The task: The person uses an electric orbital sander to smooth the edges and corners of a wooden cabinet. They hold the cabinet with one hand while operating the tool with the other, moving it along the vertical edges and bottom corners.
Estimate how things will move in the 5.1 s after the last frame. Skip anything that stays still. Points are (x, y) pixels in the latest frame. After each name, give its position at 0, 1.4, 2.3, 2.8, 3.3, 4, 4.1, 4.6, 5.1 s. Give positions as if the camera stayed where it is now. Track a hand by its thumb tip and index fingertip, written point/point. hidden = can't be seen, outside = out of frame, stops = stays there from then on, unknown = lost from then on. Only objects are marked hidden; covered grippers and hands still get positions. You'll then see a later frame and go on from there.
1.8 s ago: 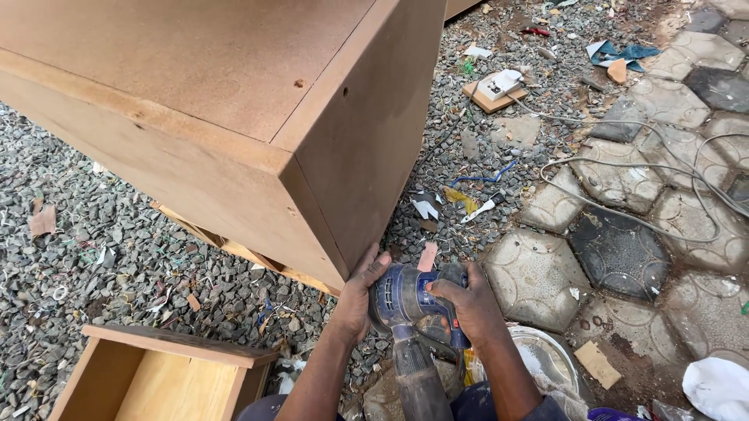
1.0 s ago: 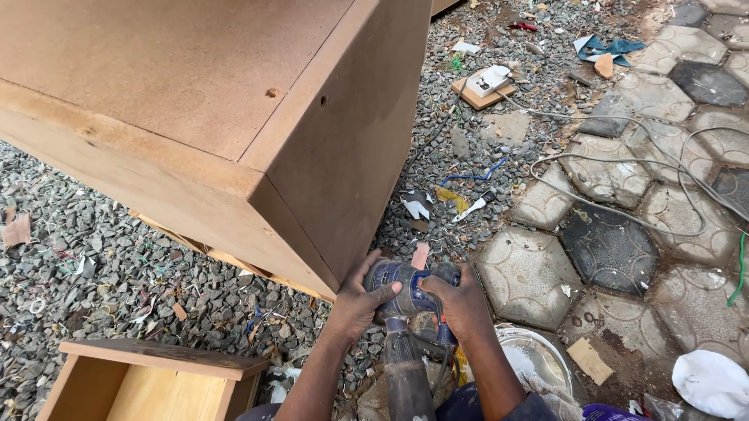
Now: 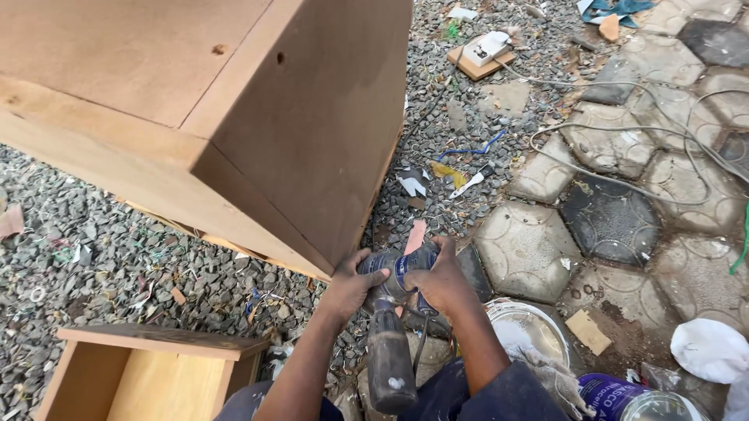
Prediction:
blue electric orbital sander: (396, 271) (396, 288) (398, 285) (400, 279) (397, 274) (394, 270) (395, 265) stops
left hand: (395, 274)/(376, 253) (352, 265)/(336, 294) (344, 272)/(337, 292) (390, 271)/(389, 303) (388, 273)/(379, 297) (387, 289)/(382, 273) (385, 289)/(380, 265) (382, 282)/(384, 257) (380, 281)/(382, 255)
right hand: (407, 286)/(434, 244) (408, 288)/(440, 248) (410, 282)/(445, 244) (413, 277)/(448, 242) (410, 273)/(447, 240) (411, 276)/(446, 244) (411, 275)/(445, 245) (424, 276)/(451, 241) (413, 267)/(443, 244)

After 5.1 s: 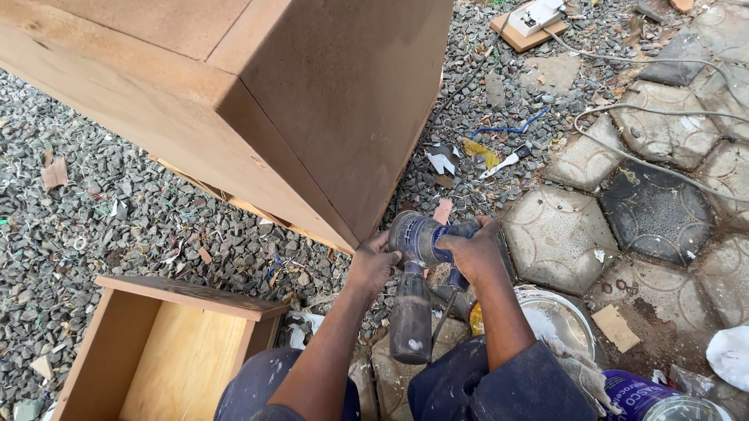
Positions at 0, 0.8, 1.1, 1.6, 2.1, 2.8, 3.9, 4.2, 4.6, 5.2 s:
blue electric orbital sander: (421, 240) (422, 239) (421, 240) (419, 244) (421, 243) (421, 243) (418, 242) (418, 241) (425, 231) (420, 215)
left hand: (401, 256)/(406, 229) (402, 254)/(404, 230) (402, 254)/(401, 230) (398, 256)/(399, 233) (396, 257)/(399, 234) (395, 256)/(400, 231) (392, 256)/(398, 235) (399, 259)/(399, 230) (360, 271)/(366, 271) (340, 242)/(344, 245)
right hand: (437, 243)/(471, 222) (437, 254)/(478, 223) (437, 250)/(477, 224) (440, 254)/(481, 225) (441, 257)/(479, 225) (439, 248)/(477, 225) (438, 232)/(474, 224) (439, 226)/(471, 228) (454, 217)/(481, 220) (445, 205)/(446, 213)

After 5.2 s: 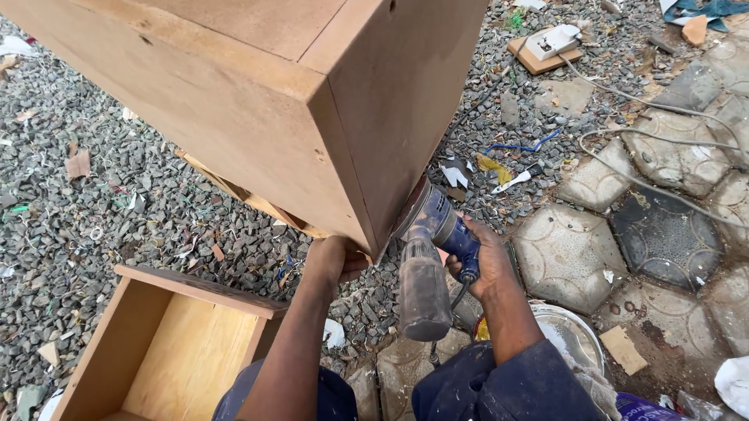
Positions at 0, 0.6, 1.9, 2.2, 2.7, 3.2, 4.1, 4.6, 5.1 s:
blue electric orbital sander: (437, 225) (433, 227) (424, 235) (425, 235) (408, 256) (405, 260) (417, 242) (415, 249) (416, 252)
large brown wooden cabinet: (311, 91) (320, 88) (317, 91) (315, 90) (312, 87) (293, 81) (296, 86) (295, 81) (296, 71)
left hand: (359, 246)/(361, 250) (351, 238)/(349, 234) (281, 192)/(327, 208) (280, 191)/(329, 205) (283, 193)/(330, 209) (281, 193)/(328, 214) (282, 190)/(327, 212) (288, 196)/(324, 210) (288, 195)/(316, 211)
right hand: (463, 216)/(463, 224) (460, 225)/(462, 233) (449, 235)/(468, 246) (449, 238)/(467, 248) (436, 254)/(448, 261) (432, 257)/(440, 263) (443, 238)/(454, 243) (444, 244)/(453, 250) (442, 244)/(443, 254)

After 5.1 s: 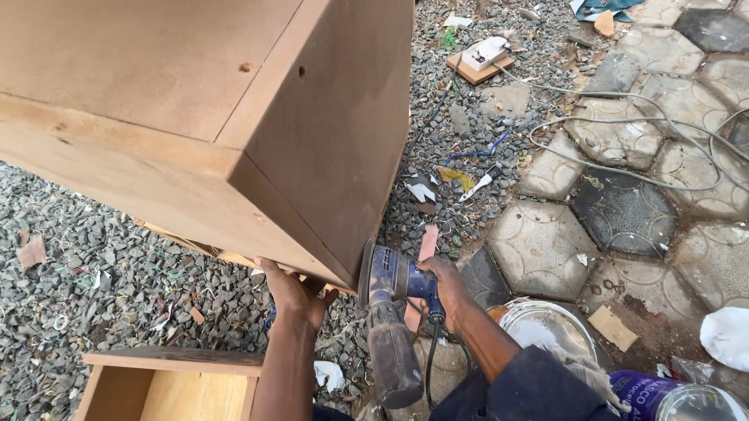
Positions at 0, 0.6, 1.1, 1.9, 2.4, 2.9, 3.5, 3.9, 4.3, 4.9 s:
blue electric orbital sander: (394, 277) (397, 251) (404, 222) (406, 213) (406, 215) (405, 219) (403, 228) (402, 232) (393, 254) (391, 258)
large brown wooden cabinet: (240, 129) (228, 127) (223, 130) (219, 130) (216, 132) (216, 132) (215, 129) (218, 124) (228, 129) (228, 129)
left hand: (253, 250)/(286, 258) (253, 251)/(302, 240) (253, 256)/(306, 242) (255, 258)/(313, 239) (254, 255)/(311, 240) (260, 247)/(312, 239) (257, 257)/(315, 237) (256, 232)/(314, 243) (245, 231)/(305, 238) (244, 239)/(307, 244)
right hand: (418, 265)/(422, 274) (425, 244)/(434, 246) (430, 223)/(445, 212) (433, 218)/(448, 211) (431, 219)/(447, 214) (432, 225)/(445, 216) (429, 232)/(443, 228) (428, 233)/(443, 231) (421, 256)/(438, 255) (421, 263)/(443, 262)

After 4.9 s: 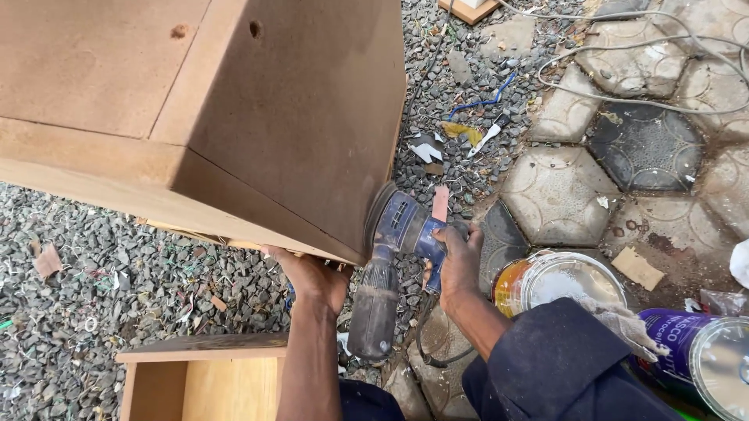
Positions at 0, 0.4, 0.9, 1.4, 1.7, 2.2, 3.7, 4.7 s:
blue electric orbital sander: (405, 227) (399, 237) (396, 235) (406, 211) (411, 195) (416, 224) (425, 233) (433, 224)
large brown wooden cabinet: (211, 111) (210, 112) (201, 113) (191, 115) (191, 118) (200, 109) (193, 111) (183, 108)
left hand: (249, 230)/(316, 224) (252, 236)/(318, 225) (254, 233)/(315, 229) (249, 232)/(314, 227) (255, 236)/(315, 229) (259, 244)/(304, 236) (288, 250)/(350, 252) (290, 248)/(350, 251)
right hand: (438, 228)/(460, 225) (429, 236)/(450, 225) (427, 229)/(445, 221) (435, 204)/(446, 203) (439, 189)/(443, 190) (433, 198)/(454, 189) (422, 219)/(446, 188) (432, 203)/(464, 178)

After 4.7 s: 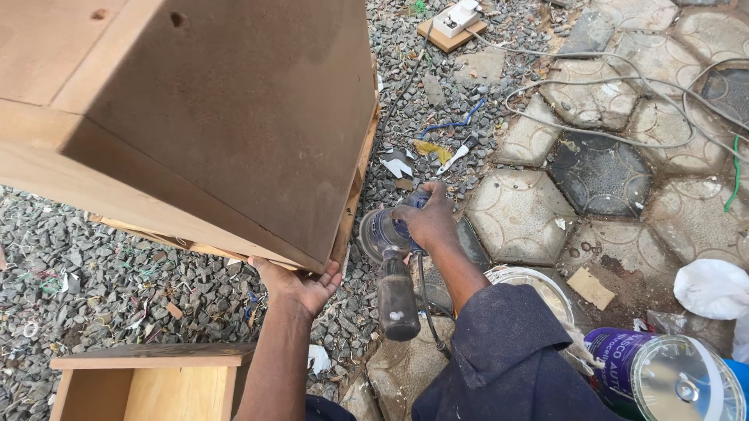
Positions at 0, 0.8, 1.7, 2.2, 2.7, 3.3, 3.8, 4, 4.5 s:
blue electric orbital sander: (392, 232) (415, 283) (426, 255) (413, 196) (382, 167) (379, 192) (378, 183) (375, 182) (384, 144)
large brown wooden cabinet: (146, 103) (167, 115) stops
left hand: (246, 248)/(311, 257) (414, 320)/(416, 354) (427, 326)/(408, 339) (431, 215)/(410, 236) (404, 185)/(382, 193) (405, 201)/(393, 213) (404, 195)/(388, 208) (397, 200)/(379, 212) (405, 152)/(386, 169)
right hand: (390, 211)/(424, 189) (431, 271)/(459, 260) (470, 292)/(500, 255) (445, 223)/(457, 213) (409, 161)/(424, 182) (403, 189)/(416, 207) (406, 178)/(418, 196) (401, 174)/(418, 193) (410, 146)/(418, 163)

